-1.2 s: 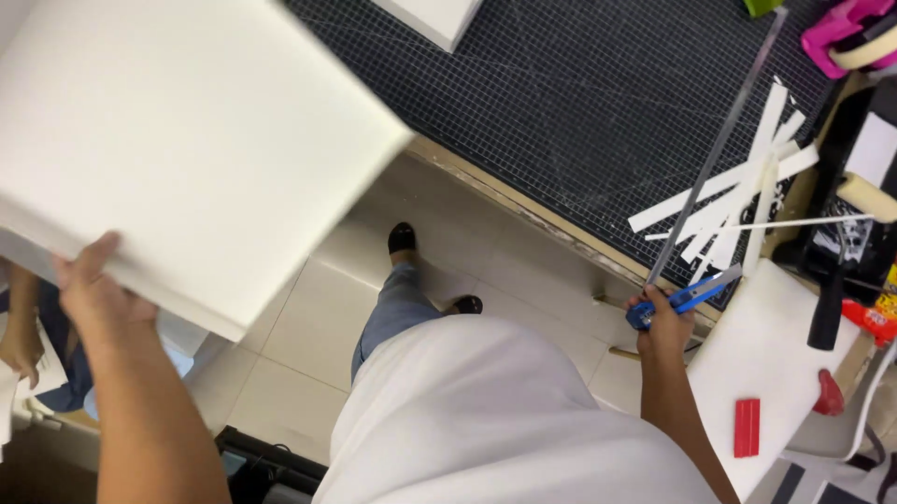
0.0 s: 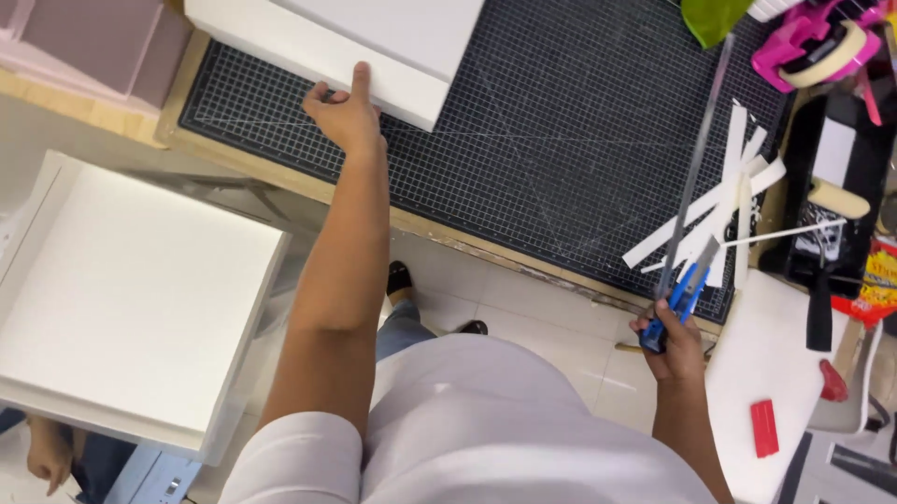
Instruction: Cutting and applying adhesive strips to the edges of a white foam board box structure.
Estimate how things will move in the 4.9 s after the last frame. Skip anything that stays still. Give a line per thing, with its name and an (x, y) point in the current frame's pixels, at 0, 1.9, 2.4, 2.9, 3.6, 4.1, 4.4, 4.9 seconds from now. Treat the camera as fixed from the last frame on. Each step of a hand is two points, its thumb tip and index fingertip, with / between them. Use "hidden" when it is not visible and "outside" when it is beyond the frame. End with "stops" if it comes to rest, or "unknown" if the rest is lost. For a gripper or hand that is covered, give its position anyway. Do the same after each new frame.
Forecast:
white foam board tray: (343, 42) hidden hidden hidden (538, 112) (515, 112) (498, 108) (485, 105)
blue utility knife: (683, 294) (537, 263) (639, 238) (660, 138) (683, 148) (690, 143) (687, 118) (690, 93)
long metal ruler: (697, 165) (608, 170) (595, 168) (583, 167) (652, 90) (647, 85) (652, 77) (653, 79)
right hand: (658, 303)/(665, 296) (519, 275)/(538, 260) (617, 243)/(628, 236) (641, 136)/(646, 139) (665, 149)/(662, 146) (669, 158)/(696, 146) (666, 133)/(700, 115) (650, 110)/(685, 101)

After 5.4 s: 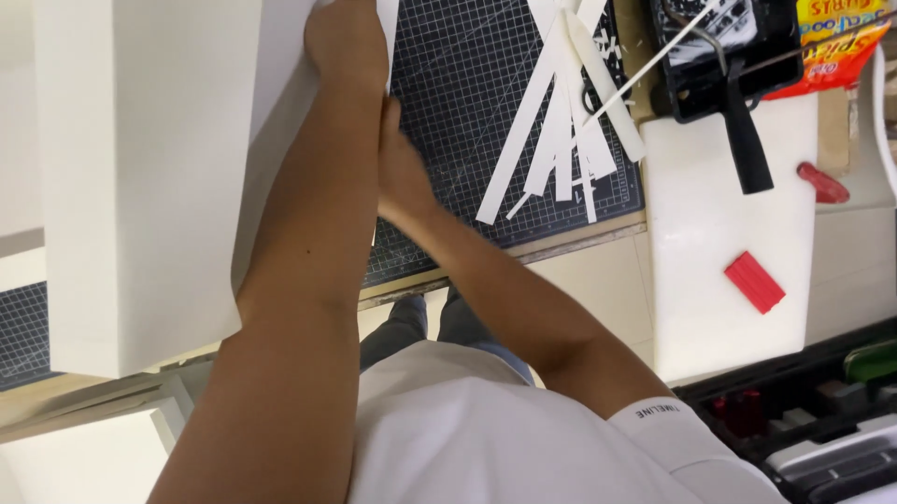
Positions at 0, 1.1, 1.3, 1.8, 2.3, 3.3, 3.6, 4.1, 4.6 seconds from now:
white foam board tray: (161, 175) (186, 143) (194, 134) (222, 110) (167, 199) (309, 158) (347, 182) (315, 163) (305, 151)
blue utility knife: hidden hidden (360, 285) (421, 241) (517, 200) (649, 293) (631, 296) (617, 271) (623, 258)
long metal ruler: hidden (344, 306) (345, 303) (348, 296) (291, 260) (515, 249) (503, 183) (495, 144) (473, 165)
left hand: (374, 44)/(366, 13) (353, 141)/(356, 137) (360, 137)/(361, 128) (366, 119)/(369, 110) (229, 375)/(183, 271) (144, 16)/(134, 5) (292, 29)/(288, 7) (351, 282)/(398, 317) (325, 295)/(334, 296)
right hand: (335, 143)/(376, 99) (335, 249)/(364, 196) (354, 307)/(367, 254) (401, 280)/(425, 232) (481, 237)/(509, 226) (593, 308)/(618, 290) (583, 306)/(592, 284) (572, 296)/(584, 267) (574, 289)/(584, 256)

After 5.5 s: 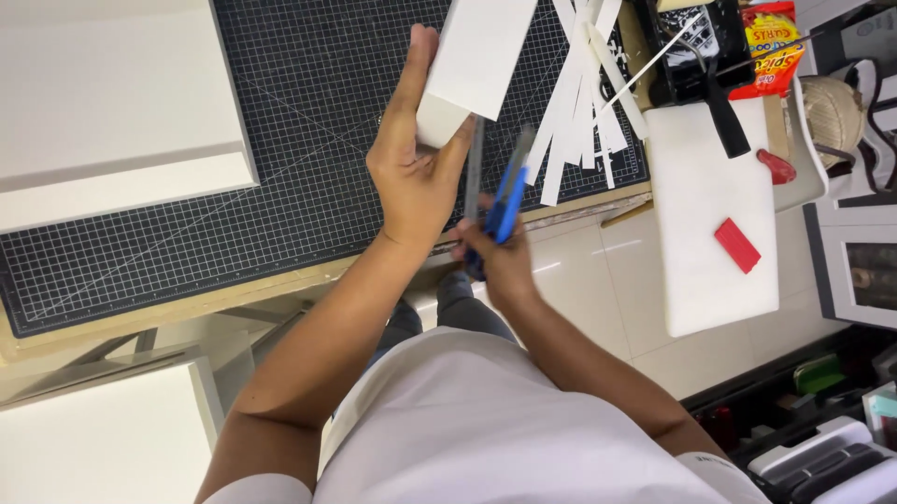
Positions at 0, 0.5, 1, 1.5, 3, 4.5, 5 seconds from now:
white foam board tray: (474, 63) (441, 77) (437, 73) (421, 80) (342, 122) (303, 93) hidden
blue utility knife: (505, 203) (475, 227) (500, 52) (509, 27) (509, 17) hidden hidden
long metal ruler: (475, 161) (444, 176) (423, 201) (456, 116) outside hidden hidden
left hand: (468, 111)/(412, 49) (427, 151)/(401, 117) (430, 169)/(399, 136) (498, 198)/(493, 195) (463, 40)/outside (453, 84)/(465, 54) unknown
right hand: (463, 226)/(482, 203) (453, 245)/(463, 239) (468, 79)/(481, 77) (475, 54)/(486, 52) (487, 36)/(519, 8) (436, 159)/(469, 133) (426, 219)/(446, 182)

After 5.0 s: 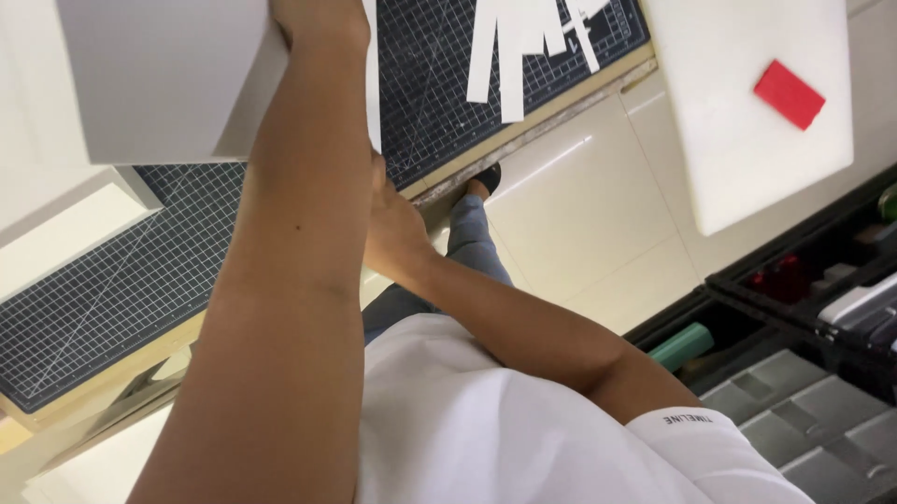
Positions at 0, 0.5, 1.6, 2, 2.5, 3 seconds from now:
white foam board tray: hidden hidden (203, 82) (215, 107) outside outside
blue utility knife: hidden (401, 197) (381, 234) (407, 206) (594, 130) (558, 132)
long metal ruler: hidden hidden (306, 37) (347, 110) outside outside
right hand: (340, 216)/(354, 157) (397, 237)/(401, 172) (344, 250)/(348, 250) (370, 236)/(395, 222) (551, 147)/(571, 129) (529, 158)/(535, 148)

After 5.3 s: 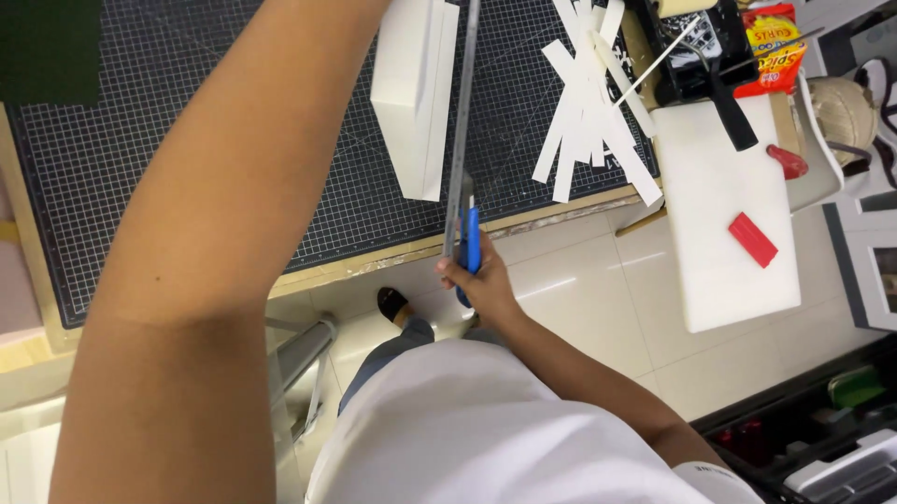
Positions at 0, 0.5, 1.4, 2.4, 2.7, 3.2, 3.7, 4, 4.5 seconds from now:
white foam board tray: hidden hidden (451, 84) (387, 116) (374, 124) (357, 136) (343, 142) (334, 137) (297, 130)
blue utility knife: (469, 245) (461, 262) (497, 105) (539, 64) (521, 58) (509, 55) (495, 45) (494, 21) hidden
long metal ruler: (461, 126) (451, 139) (457, 179) (471, 8) (469, 6) (470, 11) (471, 4) outside (466, 15)
right hand: (439, 263)/(456, 230) (438, 272)/(450, 244) (472, 122)/(481, 112) (528, 81)/(549, 53) (514, 78)/(535, 42) (502, 82)/(523, 37) (487, 66)/(506, 32) (468, 64)/(501, 31) (467, 85)/(493, 59)

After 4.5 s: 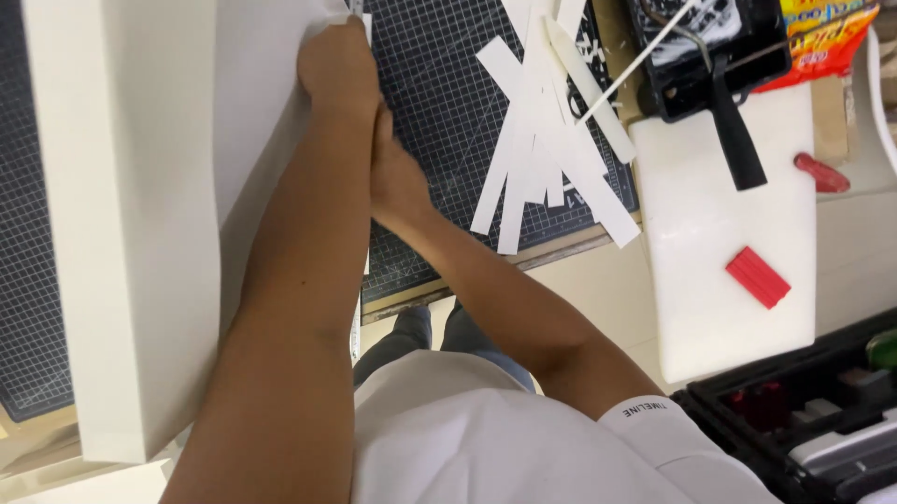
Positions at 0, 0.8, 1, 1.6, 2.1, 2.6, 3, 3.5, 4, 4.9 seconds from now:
white foam board tray: (161, 210) (177, 191) (172, 193) (181, 174) (188, 159) (186, 256) (116, 270) (81, 277) (220, 260) (179, 266)
blue utility knife: hidden hidden hidden (368, 309) (407, 312) (380, 240) (432, 305) (433, 322) (478, 341) (437, 328)
long metal ruler: (356, 11) (359, 74) (357, 89) hidden hidden (335, 229) (335, 229) (385, 203) (419, 203) (381, 173)
thin white trimmed strip: hidden hidden hidden hidden hidden (355, 207) (468, 205) stops
left hand: (351, 52)/(355, 44) (362, 152)/(357, 79) (355, 138)/(358, 79) unknown
right hand: (336, 152)/(380, 96) (338, 255)/(375, 195) (336, 260)/(376, 200) (366, 355)/(376, 303) (397, 353)/(410, 297) (378, 276)/(386, 223) (394, 331)/(403, 326) (395, 344)/(420, 319) (446, 369)/(457, 317) (410, 360)/(421, 308)

